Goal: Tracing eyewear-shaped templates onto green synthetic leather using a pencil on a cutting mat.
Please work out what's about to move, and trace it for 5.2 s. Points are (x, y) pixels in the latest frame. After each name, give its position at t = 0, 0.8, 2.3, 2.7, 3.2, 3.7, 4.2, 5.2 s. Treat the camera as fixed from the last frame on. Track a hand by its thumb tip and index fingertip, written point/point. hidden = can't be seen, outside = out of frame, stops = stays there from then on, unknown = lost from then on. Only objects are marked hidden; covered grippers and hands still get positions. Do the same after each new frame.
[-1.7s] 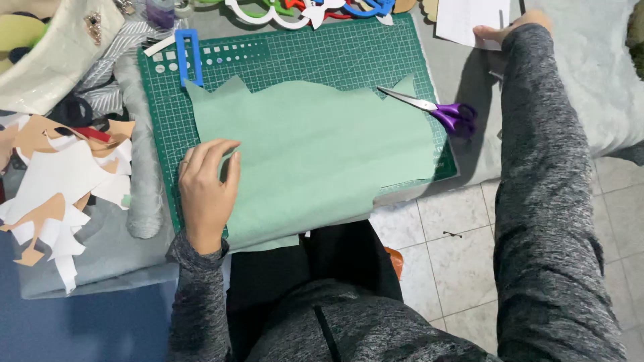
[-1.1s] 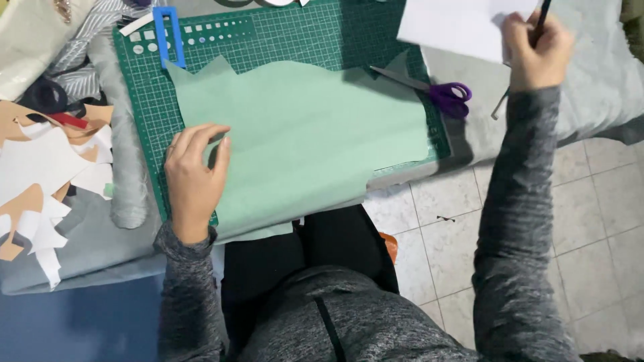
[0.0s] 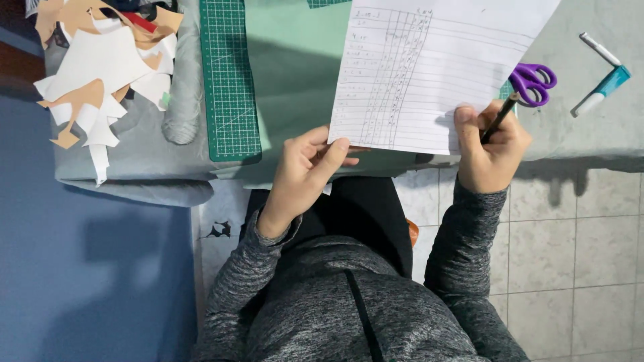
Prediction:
white paper sheet with handwritten table: hidden (386, 64) (341, 43) (343, 48) (390, 73) (504, 118) (597, 30) (595, 2)
black pencil: (500, 117) (473, 114) (418, 93) (431, 92) (419, 132) (523, 148) (578, 90) (493, 36)
light green synthetic leather sheet: (302, 90) (302, 90) (302, 90) (302, 90) (302, 90) (302, 90) (302, 90) (355, 116)
left hand: (350, 142)/(358, 140) (364, 143)/(351, 114) (336, 128)/(336, 114) (337, 127)/(338, 110) (339, 155)/(335, 125) (370, 211)/(382, 180) (265, 195)/(262, 173) (283, 149)/(261, 110)
right hand: (467, 107)/(469, 113) (437, 104)/(451, 129) (360, 107)/(376, 108) (367, 101)/(384, 104) (389, 105)/(427, 59) (493, 89)/(520, 54) (643, 61)/outside (515, 1)/outside

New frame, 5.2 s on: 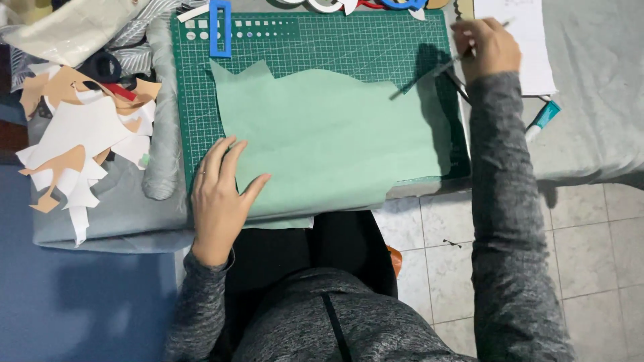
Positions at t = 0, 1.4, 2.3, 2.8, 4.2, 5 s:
black pencil: (448, 63) (468, 22) (365, 118) (363, 115) stops
blue eyewear-shaped template: hidden outside (295, 100) (292, 94) stops
light green synthetic leather sheet: (327, 143) (342, 143) (347, 151) stops
left hand: (266, 177)/(242, 144) (278, 176)/(266, 151) (283, 123)/(251, 73) (272, 109)/(244, 66) (268, 111)/(247, 75) (268, 112)/(245, 76)
right hand: (461, 33)/(457, 28) outside (341, 108)/(341, 91) stops

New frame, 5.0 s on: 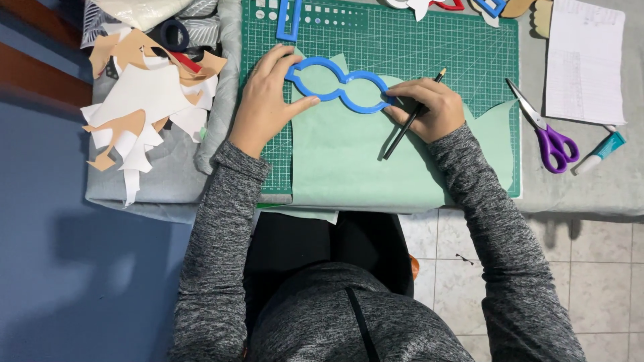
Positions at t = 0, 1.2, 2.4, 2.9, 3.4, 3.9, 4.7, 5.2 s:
black pencil: (414, 115) (414, 115) (411, 114) (411, 114) (415, 114) (385, 55) (375, 41) (349, 60)
left hand: (315, 100)/(300, 59) (314, 99)/(298, 61) (313, 97)/(316, 55) stops
right hand: (388, 109)/(392, 92) (386, 108)/(391, 92) (387, 106)/(390, 89) (386, 103)/(396, 83) (386, 104)/(392, 89) (345, 68)/(353, 49) (336, 48)/(353, 44) (313, 62)/(328, 59)

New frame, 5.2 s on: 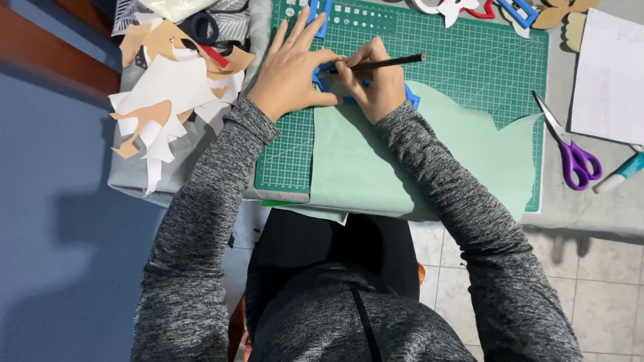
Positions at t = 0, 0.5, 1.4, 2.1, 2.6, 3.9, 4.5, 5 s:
black pencil: (376, 64) (371, 68) (409, 50) (425, 49) (380, 60) (418, 89) (454, 73) (463, 95)
right hand: (340, 64)/(355, 62) (333, 66)/(348, 65) (367, 73)/(383, 67) (385, 68)/(401, 63) (340, 63)/(356, 61) (381, 83)/(396, 83) (412, 71)/(429, 75) (424, 90)/(440, 93)

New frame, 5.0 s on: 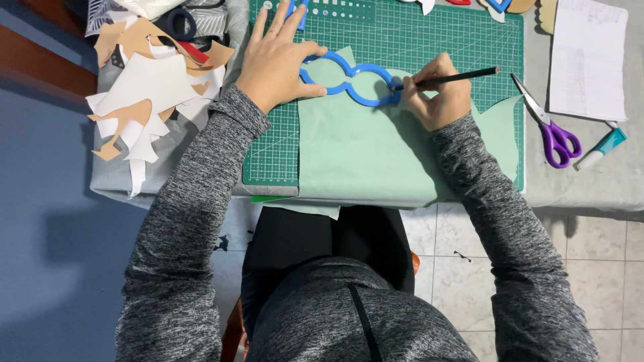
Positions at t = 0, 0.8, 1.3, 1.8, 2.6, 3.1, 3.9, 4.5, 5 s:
black pencil: (446, 79) (413, 74) (413, 76) (441, 51) (447, 64) (410, 117) (500, 163) (493, 159) (495, 156)
blue eyewear-shaped template: (349, 78) (348, 79) (349, 79) (347, 79) (346, 79) (343, 85) (437, 115) (429, 115) (429, 112)
left hand: (321, 90)/(322, 48) (320, 89)/(320, 50) (319, 89)/(320, 49) (319, 90)/(320, 49) (317, 90)/(319, 48) (364, 177)/(371, 150) (385, 144)/(387, 116) (400, 120)/(398, 83) (400, 119)/(396, 83)
right hand: (407, 77)/(422, 79) (372, 73)/(389, 73) (373, 79)/(389, 79) (399, 74)/(416, 69) (441, 57)/(433, 48) (388, 109)/(397, 86) (478, 143)/(495, 127) (465, 144)/(484, 129) (467, 141)/(482, 127)

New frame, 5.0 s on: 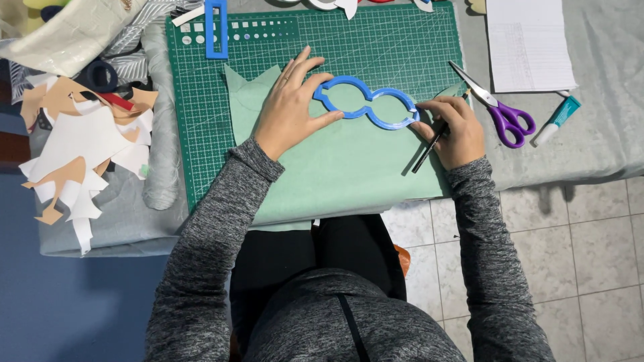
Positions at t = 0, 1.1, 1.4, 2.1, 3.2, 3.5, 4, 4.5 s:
left hand: (341, 113)/(330, 79) (343, 113)/(331, 79) (343, 112)/(332, 78) (341, 111)/(329, 78) (342, 111)/(339, 73) (341, 110)/(340, 73) (345, 111)/(349, 70) (348, 110)/(353, 71)

